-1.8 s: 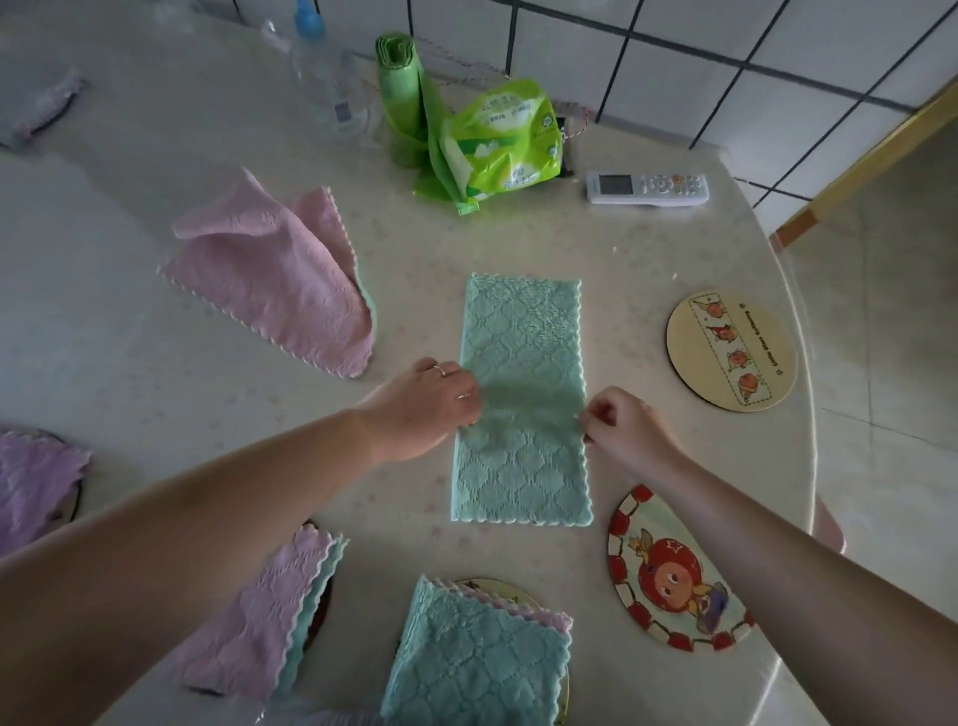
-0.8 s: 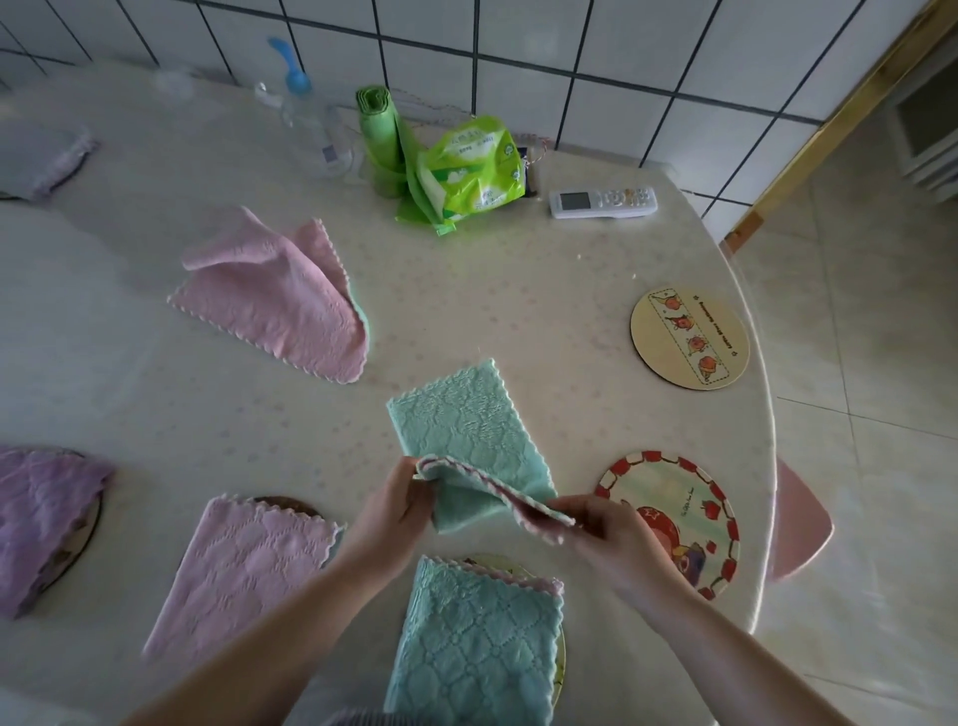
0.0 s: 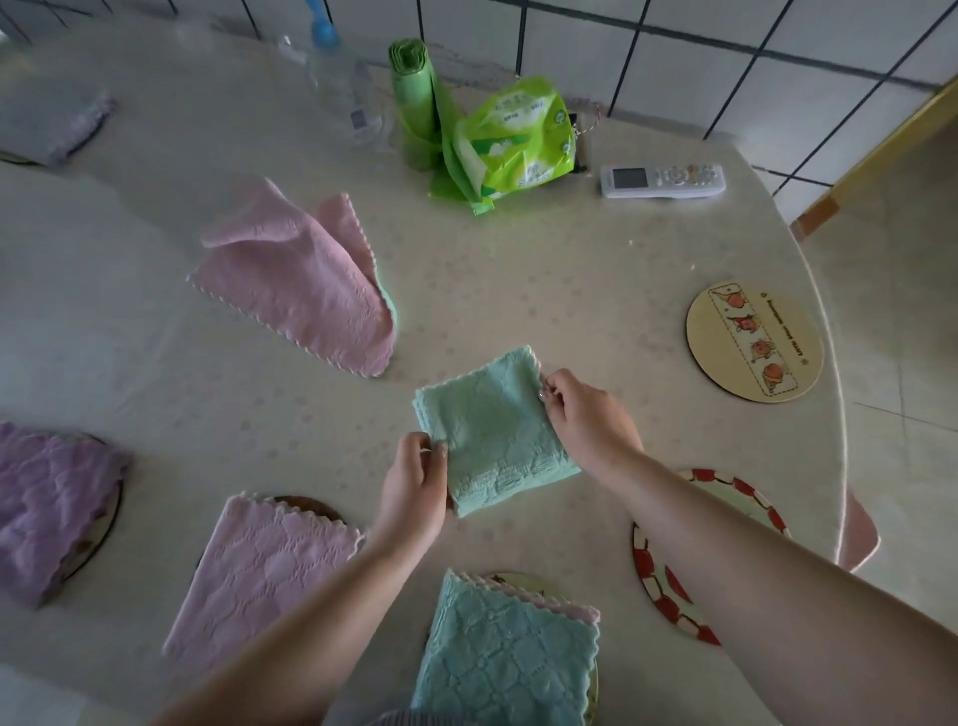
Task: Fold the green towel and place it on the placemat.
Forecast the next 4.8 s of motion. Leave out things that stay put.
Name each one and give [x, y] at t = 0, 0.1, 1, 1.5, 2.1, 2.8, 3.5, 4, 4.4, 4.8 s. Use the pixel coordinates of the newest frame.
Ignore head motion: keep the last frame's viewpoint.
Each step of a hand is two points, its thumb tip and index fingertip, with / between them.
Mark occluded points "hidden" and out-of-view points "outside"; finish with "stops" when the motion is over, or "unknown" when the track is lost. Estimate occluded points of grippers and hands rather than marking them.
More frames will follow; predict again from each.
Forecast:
green towel: [494, 430] [493, 432] [489, 437] [489, 437] [560, 485] [720, 558] [715, 563] stops
left hand: [441, 439]/[442, 453] [440, 440]/[441, 455] [498, 453]/[479, 394] [421, 449]/[391, 420] [503, 470]/[505, 469] [679, 537]/[666, 499] [756, 606]/[711, 529] [721, 596]/[707, 521] [506, 514]/[473, 463] [376, 451]/[361, 415]
right hand: [547, 384]/[546, 390] [544, 383]/[545, 390] [500, 442]/[500, 383] [545, 426]/[559, 382] [589, 474]/[597, 495] [774, 574]/[765, 571] [790, 623]/[765, 528] [773, 566]/[757, 522] [627, 509]/[609, 483] [438, 449]/[430, 424]

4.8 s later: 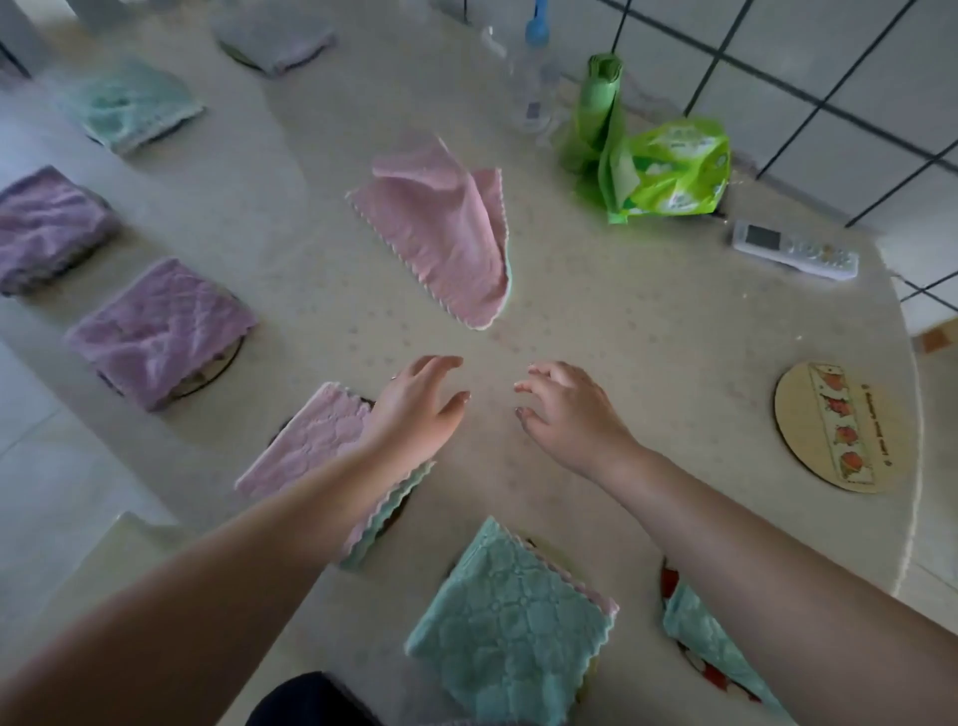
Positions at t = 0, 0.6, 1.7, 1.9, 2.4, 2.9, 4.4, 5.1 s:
green and pink towel: [442, 229] [444, 226] [546, 304] [560, 265] [644, 109] [547, 435] [544, 396] [544, 396]
left hand: [465, 387]/[460, 353] [462, 354]/[462, 325] [363, 262]/[407, 255] [381, 159]/[425, 156] outside [430, 437]/[424, 442] [537, 401]/[544, 359] [541, 437]/[546, 418]
right hand: [518, 406]/[514, 384] [481, 342]/[474, 317] [759, 271]/[767, 259] [821, 198]/[822, 158] outside [721, 493]/[717, 496] [547, 400]/[548, 352] [584, 355]/[582, 333]

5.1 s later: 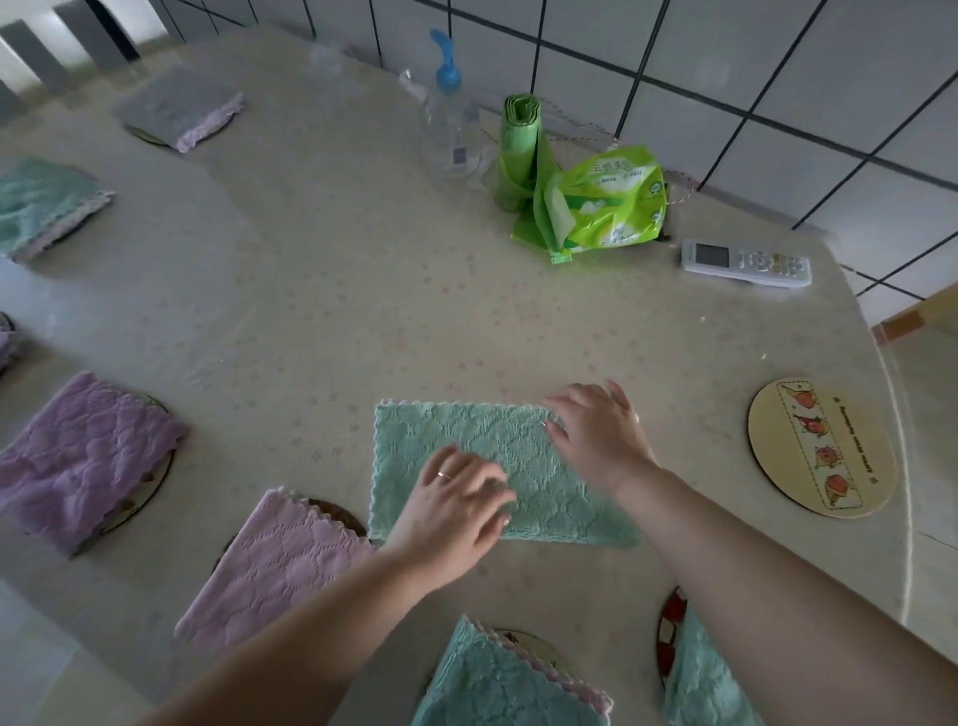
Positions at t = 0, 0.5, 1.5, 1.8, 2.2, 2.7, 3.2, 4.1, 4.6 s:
green and pink towel: [506, 470] [504, 473] [552, 479] [554, 485] [532, 501] [532, 480] [527, 473] [520, 481] [548, 562]
left hand: [508, 515]/[512, 491] [493, 535]/[497, 527] [481, 486]/[508, 475] [479, 547]/[515, 514] [485, 515]/[492, 523] [479, 469]/[473, 501] [502, 496]/[500, 473] [485, 517]/[462, 453] [491, 546]/[487, 546]
right hand: [543, 415]/[539, 388] [533, 406]/[538, 403] [601, 506]/[618, 476] [597, 565]/[611, 494] [608, 600]/[583, 571] [589, 452]/[589, 475] [575, 442]/[575, 448] [561, 488]/[591, 434] [582, 548]/[595, 546]

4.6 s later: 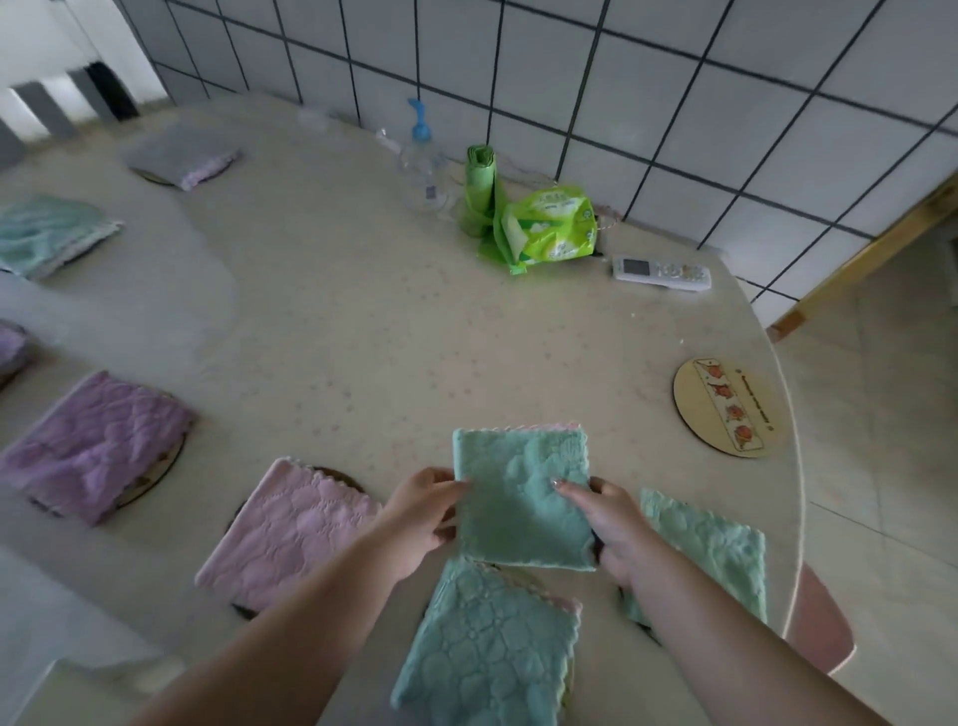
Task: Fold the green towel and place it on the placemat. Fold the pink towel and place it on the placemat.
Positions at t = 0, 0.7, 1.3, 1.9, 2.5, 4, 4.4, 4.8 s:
green towel: [704, 561] [704, 561] [704, 561] [704, 561] [704, 561] [699, 580] stops
green and pink towel: [522, 495] [710, 446] [735, 401] stops
left hand: [475, 485]/[472, 487] [660, 425]/[658, 419] [700, 387]/[701, 366] [684, 402]/[668, 387] [733, 423]/[707, 378] [646, 564]/[627, 516] [669, 606]/[656, 544] [441, 590]/[452, 569]
right hand: [549, 480]/[559, 485] [753, 447]/[765, 435] [776, 423]/[767, 393] [774, 453]/[773, 433] [743, 436]/[752, 398] [759, 612]/[749, 566] [729, 630]/[722, 572] [670, 704]/[666, 645]

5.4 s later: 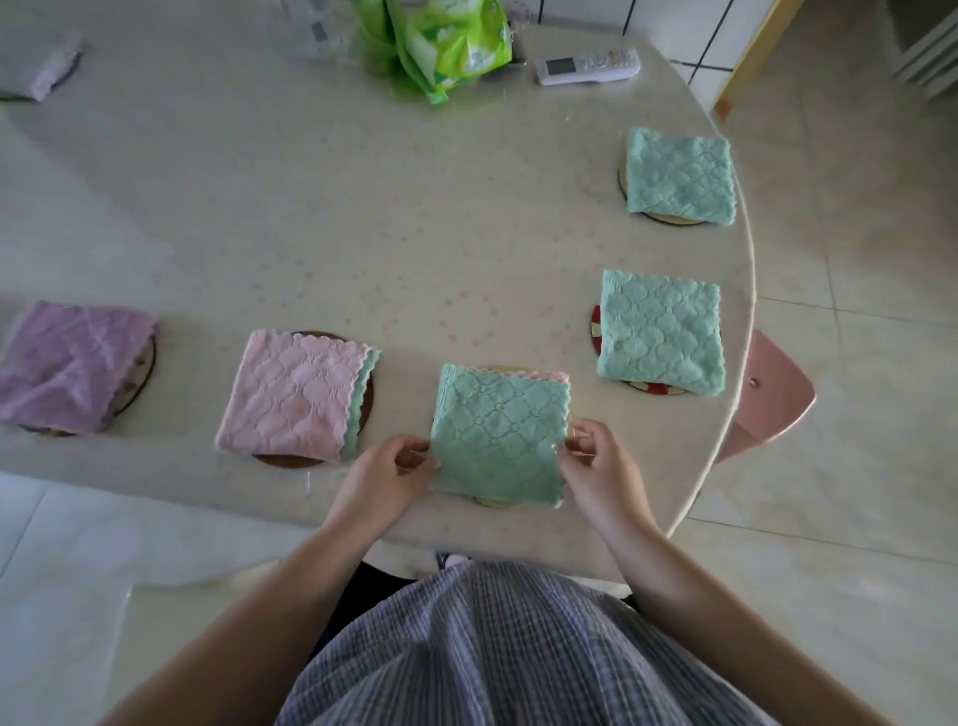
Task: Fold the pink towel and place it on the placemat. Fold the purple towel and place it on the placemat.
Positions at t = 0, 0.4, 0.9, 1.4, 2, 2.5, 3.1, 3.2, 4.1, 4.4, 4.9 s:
pink towel: [296, 395] [296, 395] [296, 395] [296, 395] [308, 397] [304, 394] [305, 398] [303, 399] [334, 404] stops
purple towel: [75, 365] [75, 365] [75, 365] [75, 365] [75, 365] [75, 365] [75, 365] [75, 365] [96, 373] [110, 371] [108, 374]
left hand: [437, 460]/[431, 450] [450, 458]/[448, 442] [439, 458]/[440, 446] [417, 450]/[412, 436] [228, 396]/[229, 384] [279, 436]/[306, 384] [253, 398]/[239, 387] [251, 398]/[238, 387] outside [2, 387]/outside [7, 402]/outside
right hand: [554, 444]/[568, 418] [560, 437]/[579, 418] [550, 439]/[566, 422] [563, 421]/[569, 406] [386, 397]/[383, 388] [305, 413]/[346, 370] [344, 409]/[352, 411] [340, 410]/[348, 412] [107, 382]/[103, 369] [106, 395]/[121, 390] [119, 421]/[106, 412]

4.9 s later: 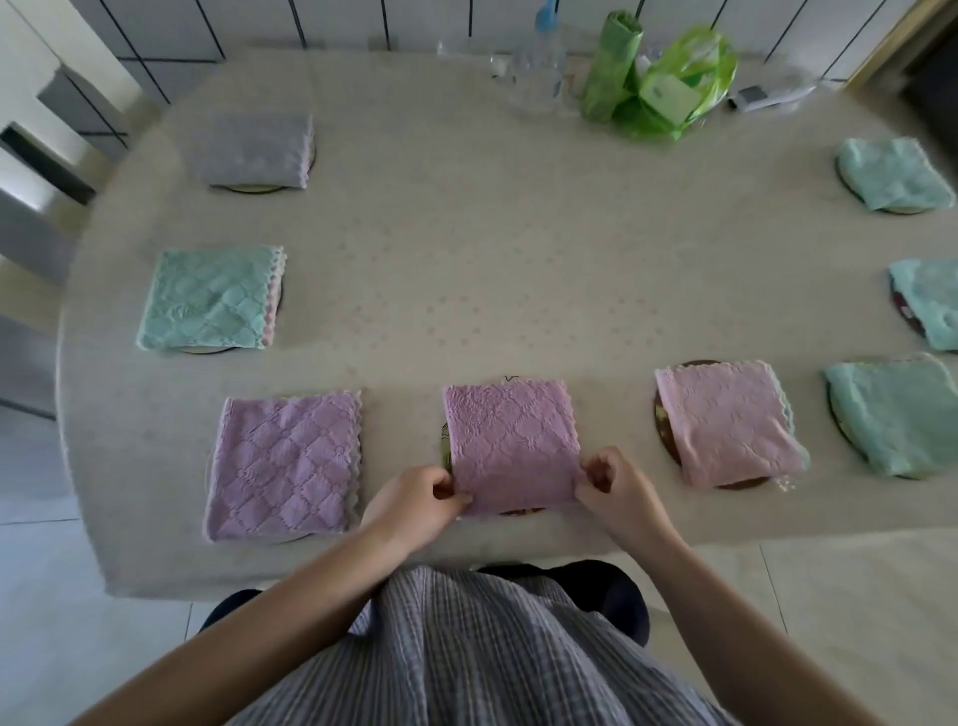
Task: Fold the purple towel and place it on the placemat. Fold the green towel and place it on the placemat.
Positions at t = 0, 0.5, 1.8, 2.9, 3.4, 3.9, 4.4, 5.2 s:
left hand: [471, 492]/[451, 504] [466, 451]/[459, 444] [472, 457]/[460, 435] [481, 436]/[446, 395] [497, 467]/[479, 411] [199, 454]/[201, 447] [214, 484]/[197, 502] [220, 475]/[196, 489]
right hand: [575, 485]/[583, 477] [558, 442]/[569, 420] [556, 440]/[568, 410] [563, 435]/[566, 384] [530, 464]/[527, 417] [369, 451]/[366, 415] [350, 475]/[362, 445] [347, 481]/[351, 447]

